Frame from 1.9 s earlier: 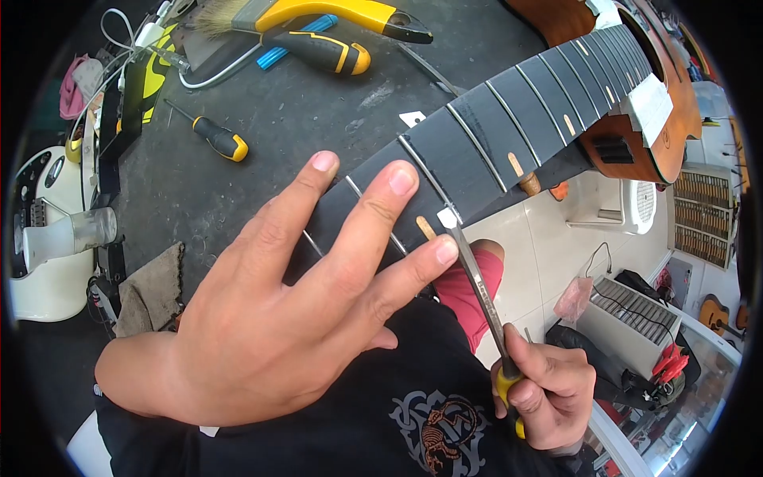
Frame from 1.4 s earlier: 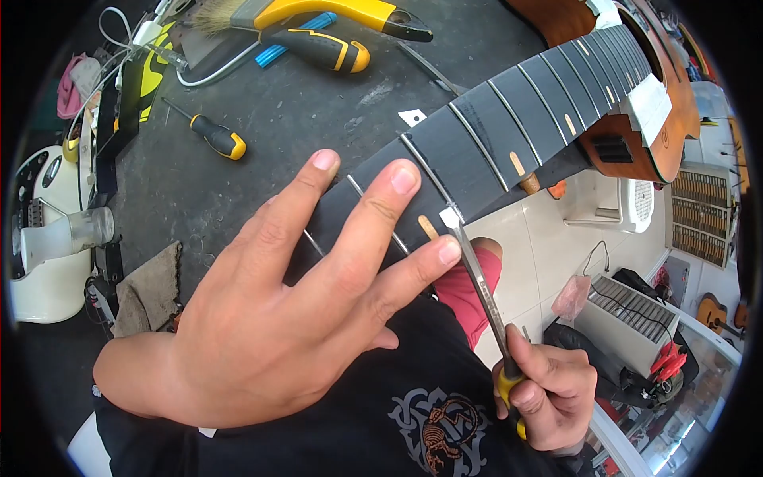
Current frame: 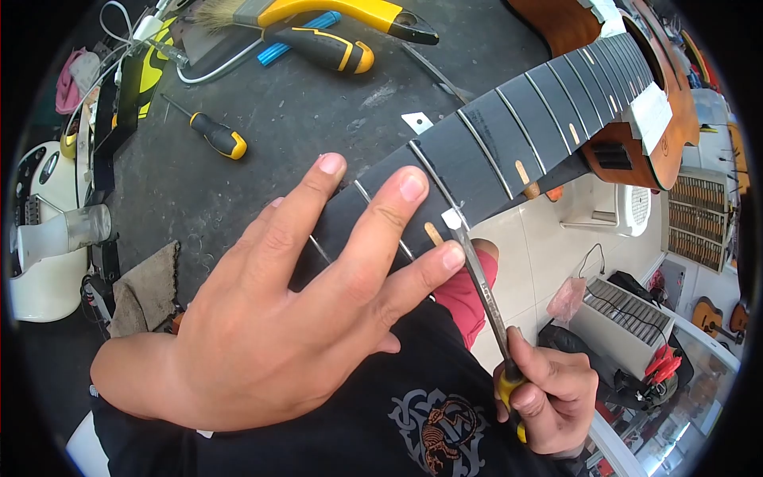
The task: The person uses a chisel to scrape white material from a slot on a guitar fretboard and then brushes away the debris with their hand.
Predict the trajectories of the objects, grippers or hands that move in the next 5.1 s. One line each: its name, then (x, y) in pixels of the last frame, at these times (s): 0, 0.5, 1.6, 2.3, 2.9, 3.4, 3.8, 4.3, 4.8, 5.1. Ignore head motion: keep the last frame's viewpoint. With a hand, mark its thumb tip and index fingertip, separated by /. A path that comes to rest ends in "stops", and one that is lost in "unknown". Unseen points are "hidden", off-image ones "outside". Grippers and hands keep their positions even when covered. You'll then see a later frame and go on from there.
left hand: (376, 345)/(423, 245) (375, 346)/(421, 245) (365, 351)/(425, 245) (362, 351)/(425, 246) (368, 349)/(423, 246) (375, 347)/(422, 245) (377, 345)/(420, 244) (382, 344)/(422, 243) (375, 346)/(418, 244) (375, 345)/(419, 243)

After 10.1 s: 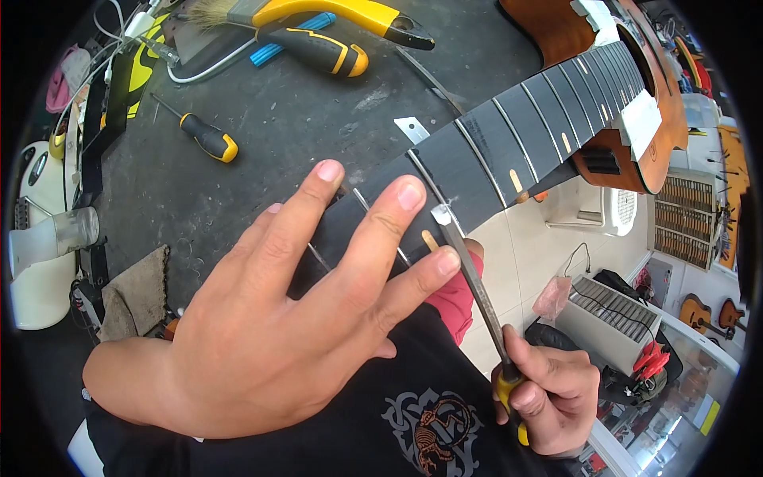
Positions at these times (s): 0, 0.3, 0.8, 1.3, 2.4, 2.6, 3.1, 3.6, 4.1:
chisel with yellow and black handle: (492, 323) (581, 318) (525, 349) (524, 338) (507, 356) (513, 339) (505, 330) stops
brown acoustic guitar: (557, 109) (559, 111) (592, 121) (592, 121) (574, 95) (574, 99) (559, 108) stops
left hand: (373, 352)/(417, 252) (373, 354)/(420, 258) (395, 368)/(467, 269) (318, 366)/(207, 122) (388, 385)/(430, 252) (379, 374)/(429, 251) (362, 362)/(423, 257) stops
right hand: (517, 400)/(510, 329) (581, 387)/(577, 312) (518, 370)/(534, 324) (512, 359)/(521, 325) (516, 414)/(503, 372) (490, 425)/(511, 358) (523, 412)/(526, 358) (522, 410)/(516, 361) (523, 414)/(517, 364)

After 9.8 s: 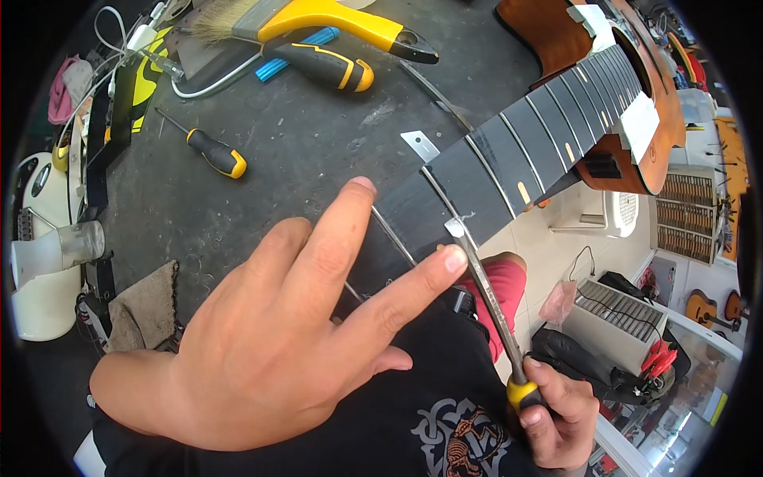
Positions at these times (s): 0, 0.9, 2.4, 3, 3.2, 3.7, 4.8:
left hand: (377, 365)/(433, 268) (378, 365)/(430, 267) (375, 361)/(431, 265) (377, 361)/(428, 268) (375, 359)/(430, 267) (374, 360)/(432, 268) (361, 359)/(435, 263)

